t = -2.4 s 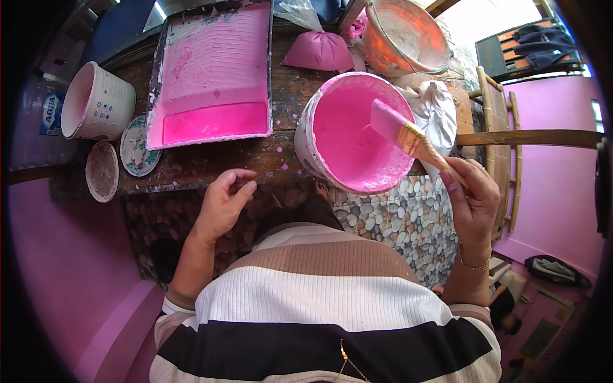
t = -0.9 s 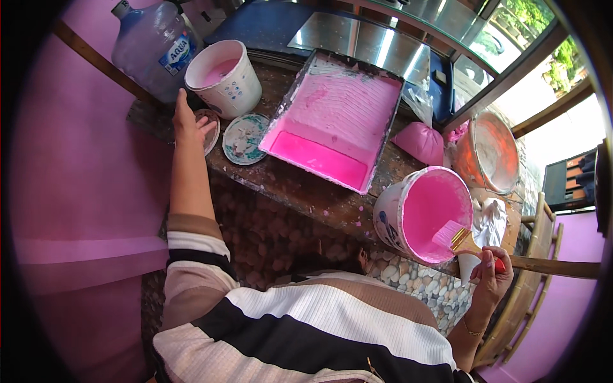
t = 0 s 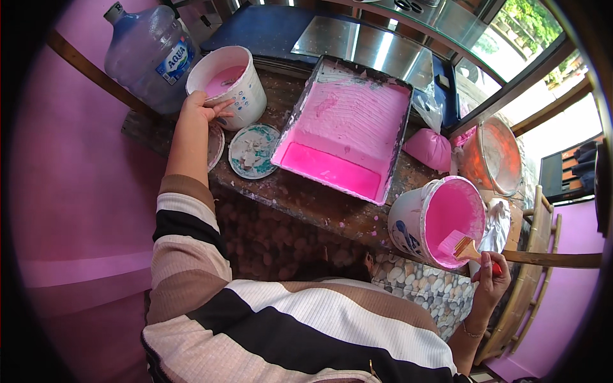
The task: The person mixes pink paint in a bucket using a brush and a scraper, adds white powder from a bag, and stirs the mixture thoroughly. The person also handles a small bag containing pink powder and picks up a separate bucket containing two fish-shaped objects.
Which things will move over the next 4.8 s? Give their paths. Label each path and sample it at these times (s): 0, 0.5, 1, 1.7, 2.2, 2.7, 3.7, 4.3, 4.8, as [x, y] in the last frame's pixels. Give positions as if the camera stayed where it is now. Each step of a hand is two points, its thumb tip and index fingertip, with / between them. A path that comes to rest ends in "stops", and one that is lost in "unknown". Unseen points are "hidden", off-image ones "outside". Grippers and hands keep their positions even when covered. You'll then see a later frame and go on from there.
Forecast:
wooden paintbrush with red-tipped handle: [468, 250] [472, 237] [472, 239] [480, 241] [471, 241] [478, 220] [484, 242] stops
white bucket with pale pink liquid and fish-shaped objects: [228, 88] [227, 86] [227, 88] [226, 89] [227, 74] [241, 76] [421, 176] [445, 183] [449, 182]
left hand: [207, 93]/[208, 98] [191, 89]/[198, 110] [196, 89]/[197, 106] [207, 93]/[212, 99] [201, 80]/[207, 82] [178, 83]/[201, 62] [386, 138]/[395, 110] [427, 142]/[428, 127] [438, 136]/[434, 129]
right hand: [488, 254]/[483, 255] [489, 256]/[490, 246] [485, 257]/[487, 247] [505, 257]/[504, 250] [494, 257]/[492, 250] [497, 237]/[498, 230] [490, 249]/[492, 245] stops

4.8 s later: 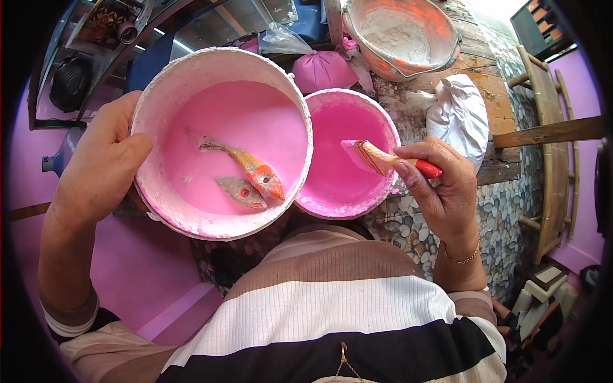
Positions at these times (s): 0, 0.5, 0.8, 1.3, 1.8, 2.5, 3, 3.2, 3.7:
wooden paintbrush with red-tipped handle: [381, 160] [375, 162] [373, 161] [370, 159] [330, 147] [331, 141] [347, 140] [348, 155] [352, 155]
white bucket with pale pink liquid and fish-shaped objects: [221, 144] [225, 148] [230, 149] [203, 149] [128, 176] [120, 181] [126, 167] [130, 158] [134, 136]
left hand: [151, 136]/[174, 113] [151, 135]/[180, 110] [151, 134]/[180, 108] [138, 148]/[163, 122] [106, 197]/[118, 158] [105, 205]/[109, 181] [122, 187]/[126, 173] [128, 175]/[131, 164] [130, 155]/[134, 148]

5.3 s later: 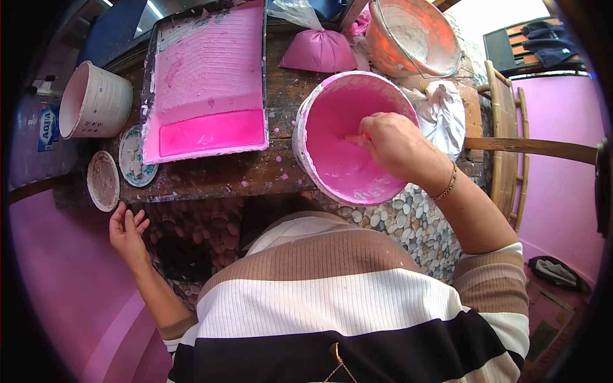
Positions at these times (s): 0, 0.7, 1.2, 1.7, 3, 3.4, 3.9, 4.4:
wooden paintbrush with red-tipped handle: [355, 139] [343, 159] [349, 156] [352, 138] [322, 135] [348, 112] [342, 163] [324, 140]
left hand: [127, 211]/[122, 203] [157, 214]/[153, 207] [173, 218]/[169, 210] [198, 220]/[194, 213] [219, 232]/[215, 224] [219, 233]/[215, 225] [221, 234]/[216, 226] [221, 228]/[216, 220]
right hand: [361, 139]/[367, 134] [352, 154]/[357, 150] [358, 144]/[361, 142] [361, 134]/[363, 133] [330, 132]/[335, 129] [354, 115]/[359, 111] [347, 152]/[351, 147] [341, 137]/[339, 135]

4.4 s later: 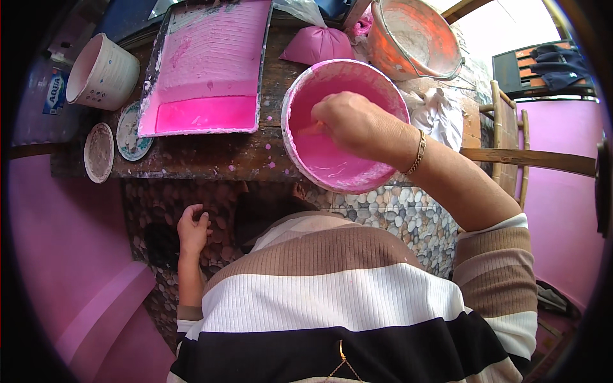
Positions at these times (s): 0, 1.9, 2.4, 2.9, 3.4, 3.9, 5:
wooden paintbrush with red-tipped handle: [312, 128] [328, 113] [325, 135] [338, 155] [345, 135] hidden [397, 156]
right hand: [330, 126]/[328, 125] [331, 117]/[346, 113] [329, 133]/[343, 127] [339, 144]/[352, 139] [346, 135]/[357, 132] [349, 122]/[351, 123] [418, 206]/[427, 194]

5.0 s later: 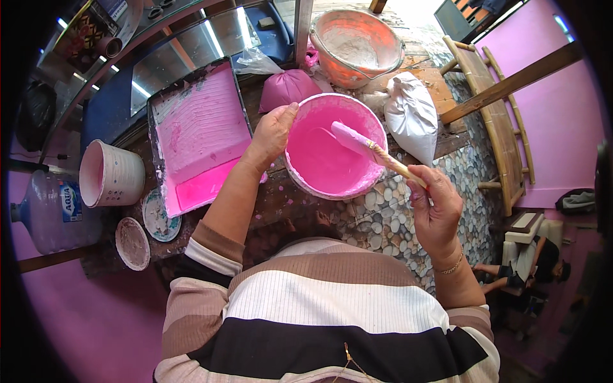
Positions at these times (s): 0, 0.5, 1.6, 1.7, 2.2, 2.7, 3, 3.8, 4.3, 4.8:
wooden paintbrush with red-tipped handle: [377, 153] [366, 178] [409, 161] [398, 152] [391, 152] [412, 162] [423, 154] [404, 165] [383, 140] [369, 148]
right hand: [411, 182]/[413, 170] [394, 192]/[399, 181] [441, 172]/[429, 155] [431, 165]/[421, 147] [410, 159]/[420, 163] [432, 168]/[446, 174] [444, 163]/[459, 169] [440, 186]/[416, 167] [414, 126]/[398, 124] [390, 126]/[384, 124]

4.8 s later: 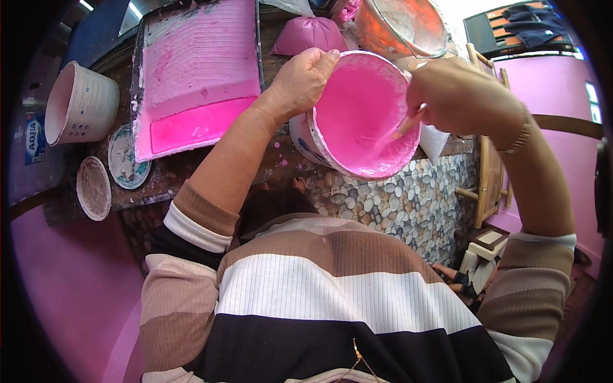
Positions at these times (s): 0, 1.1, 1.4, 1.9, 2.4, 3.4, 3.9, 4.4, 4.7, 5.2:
wooden paintbrush with red-tipped handle: [402, 128] [398, 144] [368, 136] [350, 124] [352, 117] [381, 104] [345, 116] [360, 104] [356, 145] [355, 150]
right hand: [434, 114]/[427, 109] [411, 124]/[413, 125] [391, 125]/[389, 126] [355, 129]/[367, 129] [369, 118]/[366, 117] [405, 108]/[401, 106] [367, 123]/[363, 123] [381, 108]/[376, 106] [382, 134]/[382, 134] [379, 139]/[381, 135]

